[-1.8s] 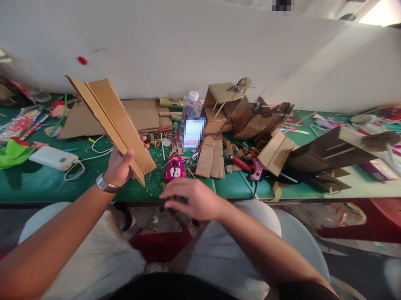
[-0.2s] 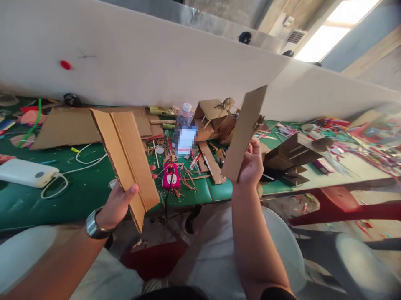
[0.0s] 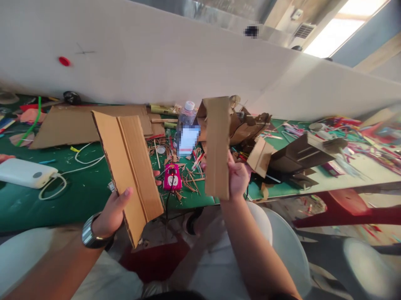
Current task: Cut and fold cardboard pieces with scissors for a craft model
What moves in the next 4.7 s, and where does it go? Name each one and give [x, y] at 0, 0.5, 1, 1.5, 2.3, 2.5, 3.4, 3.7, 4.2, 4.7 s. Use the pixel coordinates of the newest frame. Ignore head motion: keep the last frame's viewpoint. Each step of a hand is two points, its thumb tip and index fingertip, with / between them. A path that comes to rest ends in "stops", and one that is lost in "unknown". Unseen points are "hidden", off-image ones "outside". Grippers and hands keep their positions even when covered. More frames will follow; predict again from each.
large creased cardboard piece: [128, 173] [137, 178] [123, 177] [131, 177] [139, 181] [139, 180] [139, 178] [135, 178] [134, 176] [133, 170]
printed cardboard strip: [217, 148] [139, 170] [126, 176] [134, 181] [142, 184] [137, 184] [142, 183] [138, 183] [143, 177] [154, 166]
left hand: [133, 183]/[148, 168] [156, 198]/[162, 185] [141, 185]/[141, 179] [143, 184]/[144, 176] [160, 199]/[158, 187] [152, 188]/[151, 179] unknown
right hand: [227, 160]/[216, 144] [151, 227]/[152, 201] [157, 224]/[150, 217] [168, 203]/[159, 186] [172, 195]/[169, 193] [167, 199]/[164, 196] [165, 198]/[165, 196] [166, 196]/[165, 197] [154, 214]/[164, 183] [162, 199]/[172, 175]

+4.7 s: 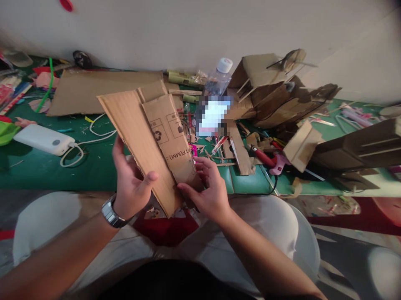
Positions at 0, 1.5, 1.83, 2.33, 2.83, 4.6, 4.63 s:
large creased cardboard piece: [148, 148] [149, 142] [149, 142] [152, 141] [151, 139] [148, 147] [148, 147]
printed cardboard strip: [173, 146] [164, 151] [161, 152] [152, 157] [155, 159] [152, 158] [152, 158]
left hand: [160, 171]/[134, 133] [169, 173]/[152, 155] [167, 172]/[151, 155] [159, 165]/[162, 164] [164, 171]/[165, 167] unknown
right hand: [179, 183]/[192, 159] [174, 188]/[185, 171] [174, 190]/[184, 171] [171, 194]/[179, 176] [179, 184]/[183, 180] [198, 183]/[194, 188] [197, 183]/[192, 185]

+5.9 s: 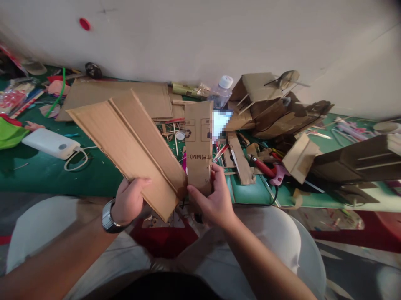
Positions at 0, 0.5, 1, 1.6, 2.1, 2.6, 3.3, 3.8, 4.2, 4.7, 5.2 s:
large creased cardboard piece: hidden [166, 166] [159, 166] [161, 164] [162, 168] [161, 169] [158, 171] [155, 173] [167, 177] stops
printed cardboard strip: [199, 152] [197, 159] [210, 150] [201, 156] [199, 159] [199, 160] [192, 163] [185, 168] [192, 171] [200, 167] [195, 167]
right hand: [189, 185]/[201, 166] [192, 187]/[200, 165] [193, 188]/[200, 167] [187, 188]/[193, 167] [184, 191]/[190, 167] [183, 192]/[189, 168] [180, 208]/[187, 172] [191, 188]/[186, 176] [195, 180]/[199, 162] [200, 189]/[199, 165] [202, 185]/[193, 174]

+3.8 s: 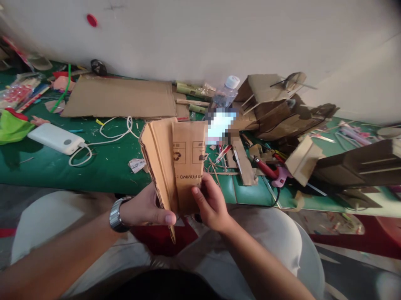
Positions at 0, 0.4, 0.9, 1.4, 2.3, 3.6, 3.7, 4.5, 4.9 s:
large creased cardboard piece: [160, 170] [172, 175] [167, 172] [169, 174] [171, 182] [173, 179] [173, 179] [168, 169] [162, 174]
printed cardboard strip: [189, 167] [196, 170] [204, 166] [199, 166] [201, 173] [198, 170] [197, 170] [195, 169] [227, 163]
left hand: [180, 223]/[202, 180] [182, 230]/[201, 183] [181, 214]/[194, 181] [183, 215]/[196, 186] [169, 194]/[192, 177] [178, 207]/[194, 187] [181, 211]/[196, 188] [188, 203]/[185, 183] [187, 198]/[175, 180]
right hand: [194, 187]/[189, 175] [198, 179]/[203, 161] [204, 188]/[203, 164] [205, 184]/[196, 173] [205, 178]/[197, 174] [203, 180]/[193, 177] [202, 181]/[192, 176] [200, 188]/[190, 188] [227, 168]/[231, 148]

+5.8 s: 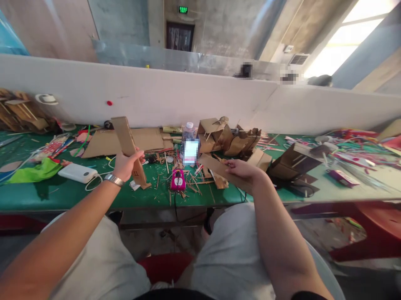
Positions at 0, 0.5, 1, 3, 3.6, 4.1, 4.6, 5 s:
large creased cardboard piece: [130, 152] [129, 157] [126, 157] [135, 161] [132, 159] [118, 152] [121, 154] [128, 157]
printed cardboard strip: [226, 172] [217, 174] [204, 175] [238, 164] [222, 172] stops
left hand: [144, 150]/[139, 150] [125, 150]/[139, 154] [119, 148]/[137, 152] [119, 146]/[145, 149] [118, 146]/[140, 151] [107, 143]/[126, 146] [108, 144]/[128, 147] [113, 144]/[137, 148]
right hand: [225, 171]/[221, 165] [216, 166]/[217, 162] [199, 180]/[198, 175] [238, 167]/[241, 164] [195, 177]/[196, 173] unknown

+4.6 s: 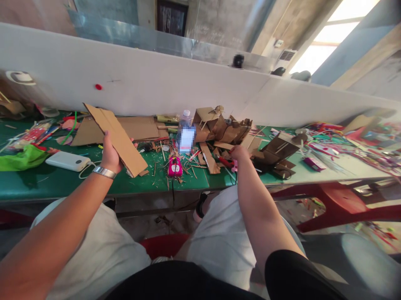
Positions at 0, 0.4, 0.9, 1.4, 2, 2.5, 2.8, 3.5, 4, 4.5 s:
large creased cardboard piece: [117, 140] [125, 143] [132, 146] [136, 148] [141, 151] [145, 153] [137, 148] [144, 154] [148, 151] [148, 151]
scissors with red and yellow handles: hidden [236, 139] [232, 137] [241, 132] [227, 136] [189, 164] [172, 185] [168, 194] [172, 190] [171, 192]
left hand: [104, 129]/[124, 133] [109, 129]/[135, 134] [115, 130]/[143, 134] [120, 132]/[145, 137] unknown
right hand: [227, 149]/[230, 146] [240, 136]/[236, 134] [237, 135]/[240, 136] [253, 129]/[242, 133] [236, 135]/[233, 139] [195, 158]/[185, 160] [169, 183]/[165, 180] [164, 187]/[160, 193] [168, 184]/[165, 189] [166, 187]/[165, 192]

